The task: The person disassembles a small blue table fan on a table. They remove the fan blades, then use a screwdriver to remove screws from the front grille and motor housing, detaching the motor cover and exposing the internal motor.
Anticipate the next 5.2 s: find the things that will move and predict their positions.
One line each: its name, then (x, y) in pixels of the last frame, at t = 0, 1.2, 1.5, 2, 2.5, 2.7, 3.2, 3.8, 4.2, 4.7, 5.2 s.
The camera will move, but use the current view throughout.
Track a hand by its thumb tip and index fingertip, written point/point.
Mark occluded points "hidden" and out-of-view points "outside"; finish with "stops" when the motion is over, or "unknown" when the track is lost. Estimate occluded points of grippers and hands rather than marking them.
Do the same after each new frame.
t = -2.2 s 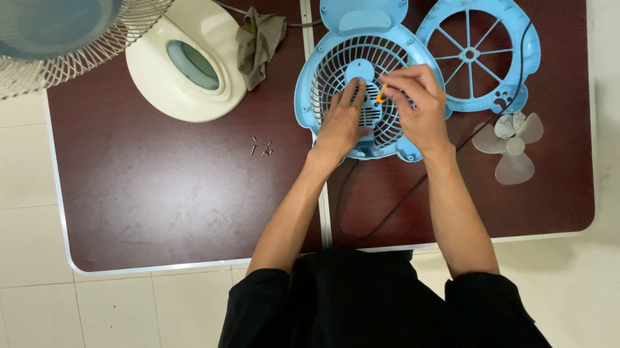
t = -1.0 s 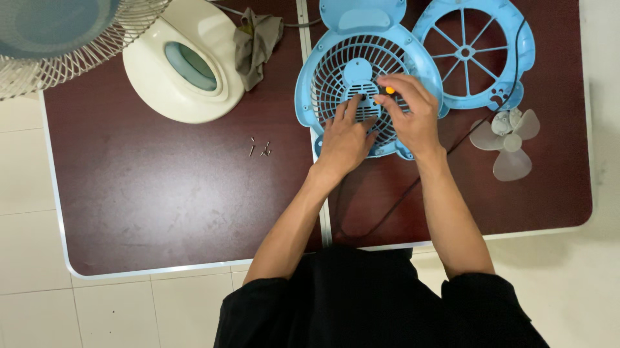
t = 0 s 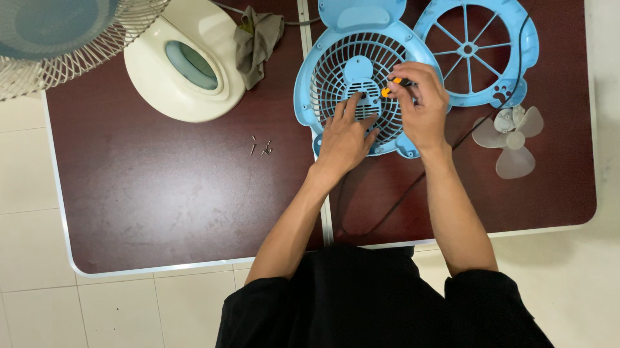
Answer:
orange and black screwdriver: (393, 87) (387, 90) (389, 86) (387, 88) (386, 90) (388, 89) (381, 86) (363, 91) (364, 95) (358, 96) (357, 92)
left hand: (376, 134)/(375, 117) (376, 133)/(375, 116) (375, 132)/(375, 116) (375, 132)/(375, 115) (375, 132)/(374, 116) (375, 134)/(374, 116) (371, 135)/(362, 109) (372, 136)/(354, 113) stops
right hand: (391, 83)/(395, 72) (382, 86)/(383, 71) (389, 82)/(387, 68) (385, 87)/(383, 73) (379, 90)/(383, 78) (386, 85)/(388, 73) (380, 86)/(390, 69) (360, 95)/(365, 77) (351, 99)/(360, 86) (354, 98)/(356, 86) (359, 94)/(357, 81)

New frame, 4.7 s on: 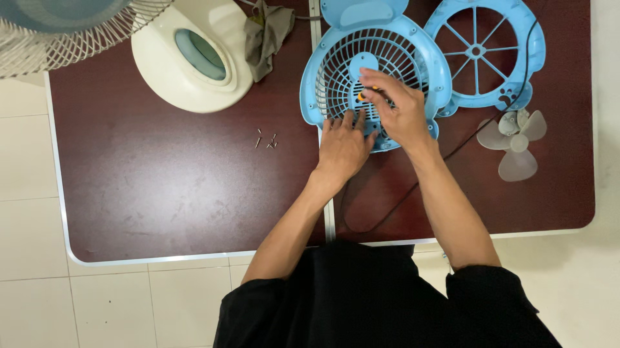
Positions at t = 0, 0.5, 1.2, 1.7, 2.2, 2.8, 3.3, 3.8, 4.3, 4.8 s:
right hand: (364, 95)/(366, 82) (369, 90)/(368, 77) (367, 93)/(370, 81) (368, 94)/(368, 78) (370, 94)/(368, 78) (364, 95)/(362, 76) (378, 88)/(368, 76) (379, 87)/(374, 66) (370, 91)/(364, 74) (371, 90)/(370, 75)

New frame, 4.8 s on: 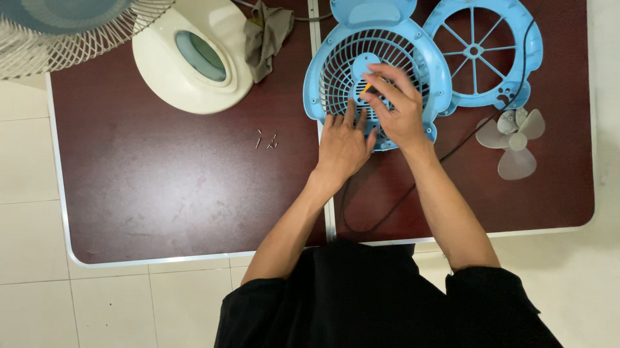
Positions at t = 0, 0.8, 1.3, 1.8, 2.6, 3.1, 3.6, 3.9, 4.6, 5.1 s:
left hand: (375, 131)/(362, 110) (374, 131)/(362, 110) (375, 131)/(362, 110) (375, 133)/(362, 111) (355, 121)/(353, 115) (350, 121)/(351, 122) stops
right hand: (369, 90)/(369, 75) (369, 89)/(368, 78) (373, 86)/(374, 71) (365, 90)/(366, 78) (372, 83)/(371, 70) (367, 88)/(368, 75) (372, 83)/(368, 72) (377, 79)/(373, 70) (375, 83)/(373, 71) (373, 85)/(373, 73)

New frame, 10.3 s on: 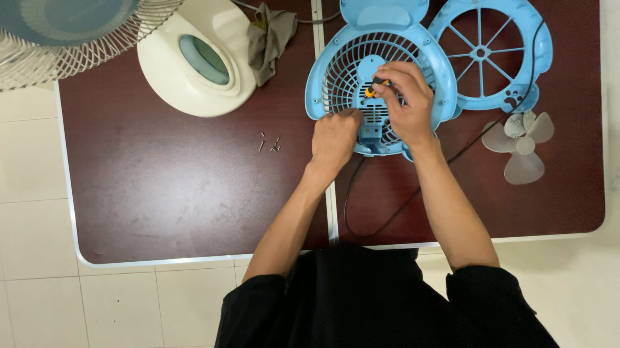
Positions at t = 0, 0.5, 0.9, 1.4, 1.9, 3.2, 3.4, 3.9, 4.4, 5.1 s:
right hand: (375, 85)/(377, 75) (369, 89)/(372, 78) (370, 89)/(373, 76) (372, 87)/(375, 76) (371, 89)/(367, 81) (371, 87)/(375, 75) (369, 90)/(372, 77) (366, 90)/(370, 78) (374, 86)/(372, 77) (372, 88)/(365, 79)

